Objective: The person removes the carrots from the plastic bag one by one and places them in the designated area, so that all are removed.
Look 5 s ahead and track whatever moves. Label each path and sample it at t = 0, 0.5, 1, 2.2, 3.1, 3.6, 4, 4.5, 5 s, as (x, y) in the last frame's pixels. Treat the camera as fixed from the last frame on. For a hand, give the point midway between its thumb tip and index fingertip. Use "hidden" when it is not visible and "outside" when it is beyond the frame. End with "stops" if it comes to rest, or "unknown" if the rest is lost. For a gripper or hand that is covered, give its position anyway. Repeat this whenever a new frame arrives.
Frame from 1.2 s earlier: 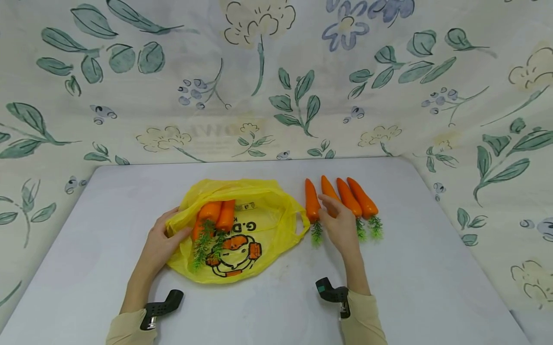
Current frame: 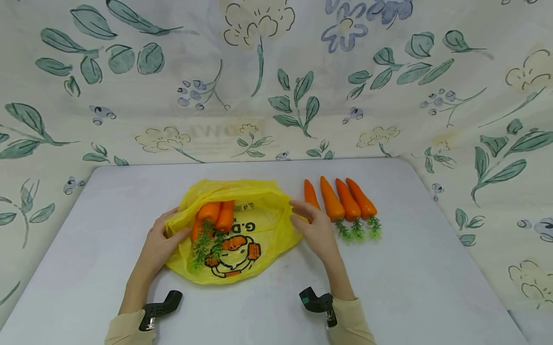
right hand: (276, 209) (264, 214) (244, 219) (215, 216) (205, 218) (209, 217) (213, 216) (215, 217) (211, 219)

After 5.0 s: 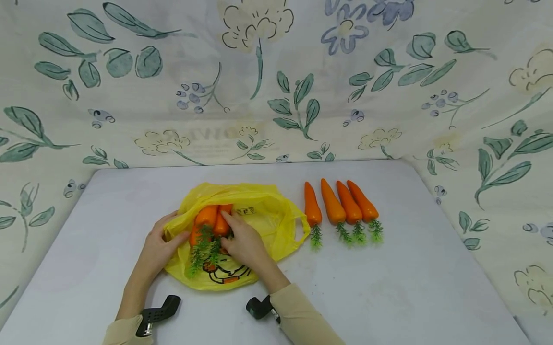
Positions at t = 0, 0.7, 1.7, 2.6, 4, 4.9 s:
orange toy carrot with green top: (223, 220) (223, 220) (231, 220) (239, 218) (245, 221) (252, 221)
orange toy carrot with green top: (206, 217) (206, 217) (214, 219) (221, 223) stops
right hand: (210, 222) (212, 221) (222, 225) (234, 222) (231, 228) (240, 225)

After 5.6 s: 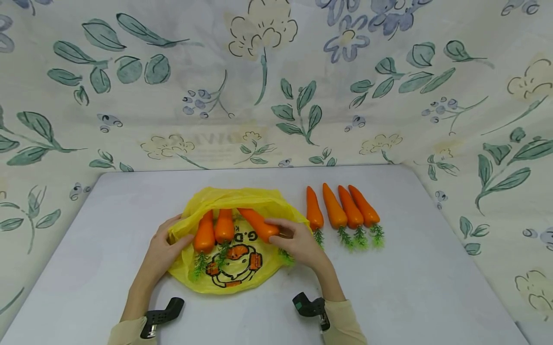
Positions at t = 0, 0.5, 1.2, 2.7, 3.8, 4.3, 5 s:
orange toy carrot with green top: (260, 225) (257, 227) (254, 229) (271, 219) (304, 202) (329, 197) (358, 195)
right hand: (252, 228) (250, 232) (250, 233) (268, 225) (300, 209) (322, 203) (352, 202)

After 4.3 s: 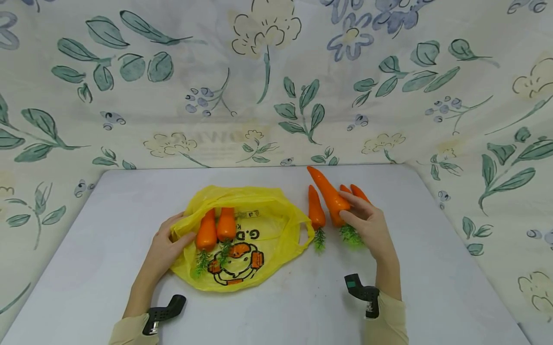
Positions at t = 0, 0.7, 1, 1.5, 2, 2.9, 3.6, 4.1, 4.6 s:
orange toy carrot with green top: (331, 196) (361, 194) (367, 193) (374, 193) (385, 196) (383, 204) (377, 203) stops
right hand: (325, 202) (354, 202) (359, 200) (364, 199) (373, 200) (372, 212) (369, 211) stops

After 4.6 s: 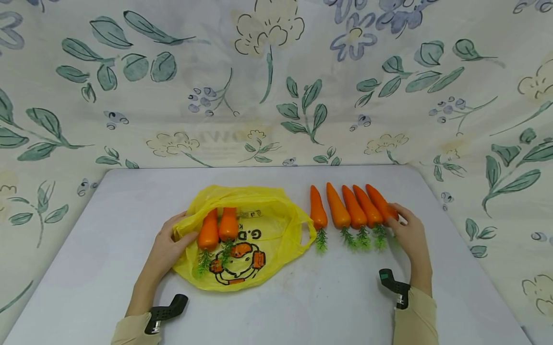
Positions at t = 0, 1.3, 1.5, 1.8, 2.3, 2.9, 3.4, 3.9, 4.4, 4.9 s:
right hand: (373, 209) (350, 204) (344, 204) (326, 204) (305, 202) (268, 213) (259, 217) (244, 221) (229, 220) (214, 221)

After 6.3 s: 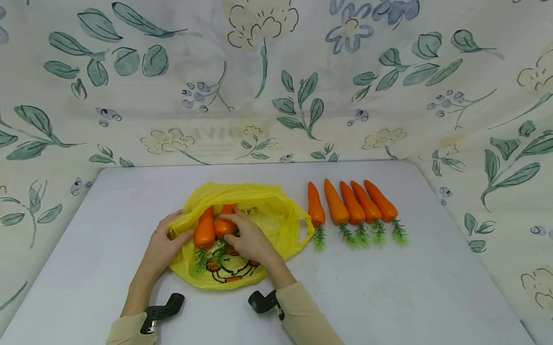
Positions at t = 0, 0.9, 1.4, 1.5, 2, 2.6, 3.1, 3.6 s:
orange toy carrot with green top: (226, 221) (227, 221) (230, 220) (231, 220) (232, 221) (233, 223) (238, 223) (245, 223)
right hand: (210, 225) (208, 225) (214, 221) (215, 221) (218, 220) (219, 225) (226, 226) (235, 226)

